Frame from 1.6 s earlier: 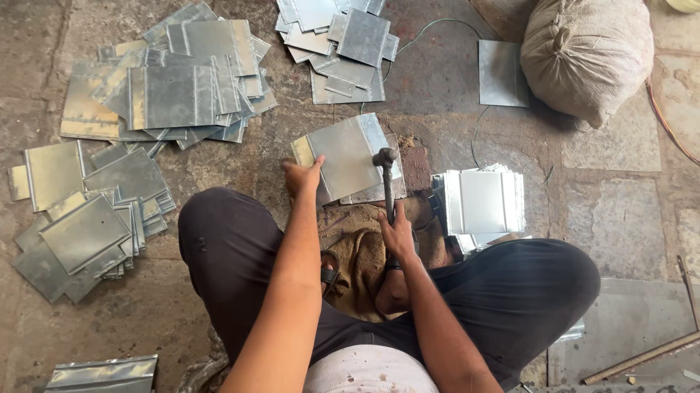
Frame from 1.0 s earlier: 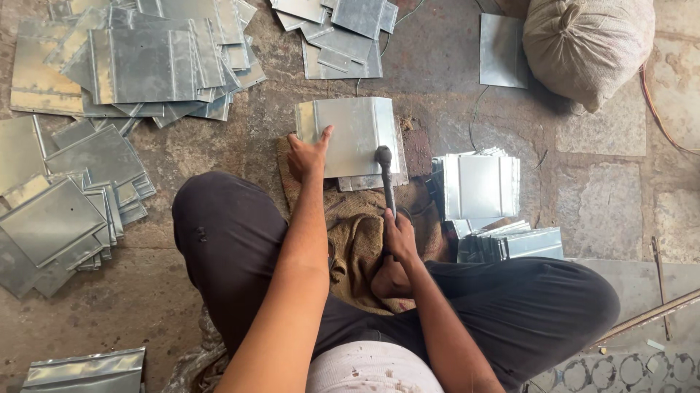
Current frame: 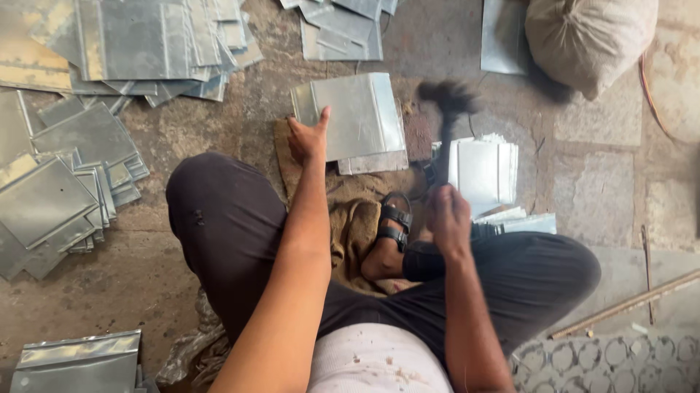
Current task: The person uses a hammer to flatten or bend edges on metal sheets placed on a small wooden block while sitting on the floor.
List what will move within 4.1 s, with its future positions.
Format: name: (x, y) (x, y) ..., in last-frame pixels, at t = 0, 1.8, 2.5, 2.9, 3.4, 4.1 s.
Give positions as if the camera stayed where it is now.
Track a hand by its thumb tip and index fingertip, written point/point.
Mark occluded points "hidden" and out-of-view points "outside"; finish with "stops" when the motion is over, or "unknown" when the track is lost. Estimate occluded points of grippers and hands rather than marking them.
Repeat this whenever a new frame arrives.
hammer: (444, 147) (412, 165) (398, 159) (624, 157) (462, 84) (470, 77)
creased galvanized metal sheet: (349, 117) (348, 126) (349, 133) (350, 135) (348, 132) (353, 140)
left hand: (330, 111)/(298, 124) (327, 120)/(299, 135) (327, 125)/(297, 137) (329, 127)/(298, 138) (326, 127)/(300, 141) (330, 130)/(307, 147)
right hand: (447, 194)/(434, 207) (416, 195)/(407, 208) (413, 190)/(401, 209) (532, 198)/(498, 179) (458, 160)/(440, 172) (461, 152)/(438, 165)

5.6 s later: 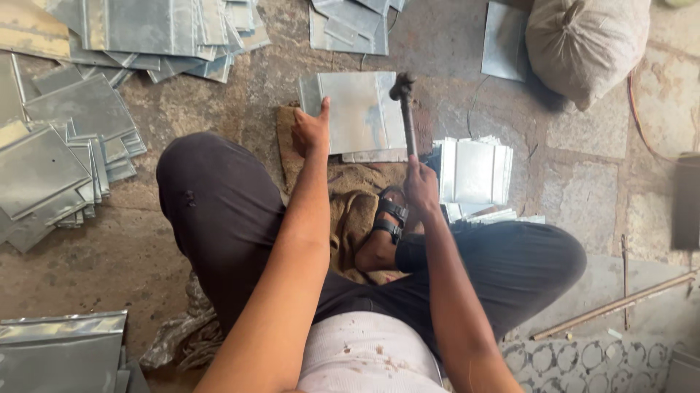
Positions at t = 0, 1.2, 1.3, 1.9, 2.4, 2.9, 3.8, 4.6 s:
hammer: (408, 120) (422, 153) (399, 159) (409, 164) (420, 181) (420, 165) (389, 166) (388, 176)
creased galvanized metal sheet: (352, 112) (349, 102) (346, 98) (349, 121) (372, 146) (345, 125) (354, 115) (338, 119)
left hand: (330, 99)/(308, 117) (324, 90)/(305, 111) (323, 88)/(303, 109) (328, 137)/(302, 144) (344, 132)/(317, 118) (314, 122)/(301, 123) (343, 129)/(307, 77) (314, 112)/(290, 123)
right hand: (411, 162)/(405, 180) (414, 193)/(406, 205) (408, 194)/(402, 207) (384, 199)/(386, 200) (395, 198)/(393, 204) (395, 195)/(398, 199) (372, 205)/(384, 199) (379, 198)/(381, 211)

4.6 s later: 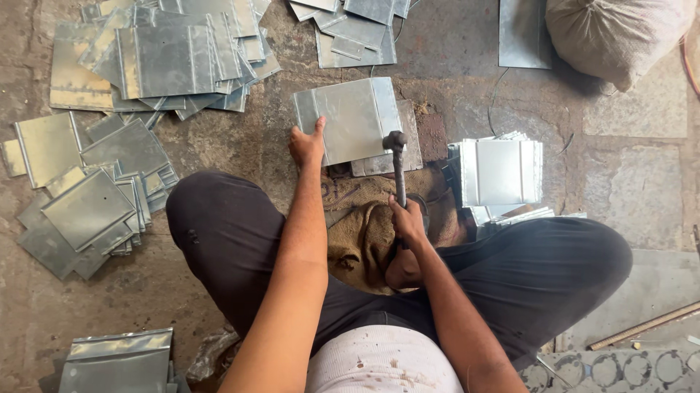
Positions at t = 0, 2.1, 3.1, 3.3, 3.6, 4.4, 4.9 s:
hammer: (398, 171) (425, 181) (518, 111) (545, 187) (429, 139) (577, 102) (430, 147)
creased galvanized metal sheet: (348, 121) (354, 120) (356, 125) (356, 126) (357, 132) (360, 132) (359, 140)
left hand: (324, 117)/(304, 131) (328, 115)/(309, 130) (328, 120)/(310, 134) (328, 122)/(312, 136) (327, 123)/(310, 136) (332, 129)/(314, 143) (330, 130)/(314, 144)
right hand: (391, 194)/(394, 206) (417, 205)/(421, 212) (491, 172)/(463, 177) (487, 191)/(462, 184) (435, 176)/(425, 194) (524, 164)/(498, 167) (438, 177)/(427, 196)

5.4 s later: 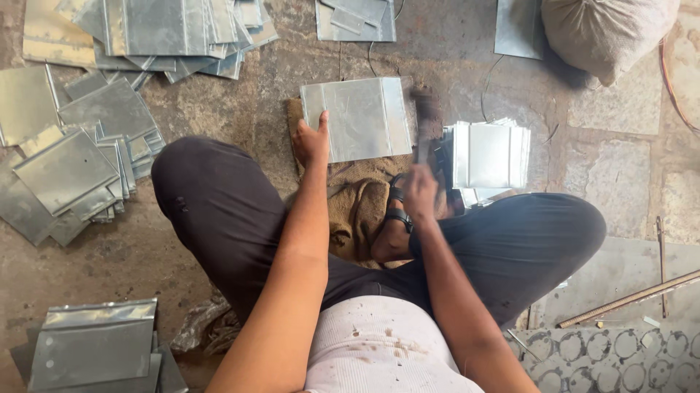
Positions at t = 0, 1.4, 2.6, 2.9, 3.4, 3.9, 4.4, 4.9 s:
hammer: (423, 142) (431, 107) (394, 105) (411, 108) (409, 118) (427, 120) (429, 133) (391, 144)
creased galvanized metal sheet: (355, 120) (353, 127) (347, 123) (349, 113) (347, 112) (345, 100) (336, 86) (320, 82)
left hand: (326, 113)/(309, 129) (322, 115)/(305, 130) (313, 112)/(301, 128) (315, 108)/(298, 122) (312, 100)/(298, 117) (309, 90)/(296, 108) (297, 80)/(286, 99) (267, 92)/(269, 105)
right hand: (426, 162)/(415, 173) (433, 135)/(421, 156) (409, 125)/(406, 144) (407, 140)/(406, 151) (417, 148)/(413, 163) (425, 159)/(417, 172) (420, 167)/(415, 176) (398, 167)/(387, 193)

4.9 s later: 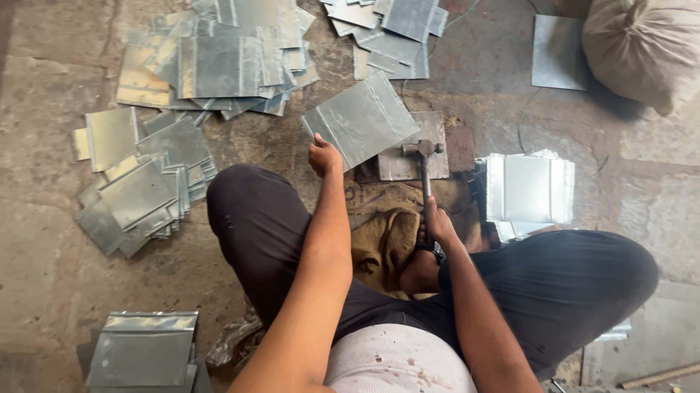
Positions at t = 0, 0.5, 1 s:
hammer: (425, 175) (430, 177) (442, 210)
creased galvanized metal sheet: (360, 121) (261, 57) (225, 52)
left hand: (315, 132)/(317, 143) (274, 97)/(279, 104) (333, 143)/(316, 118)
right hand: (434, 197)/(424, 222) (434, 195)/(439, 205) (507, 171)/(522, 145)

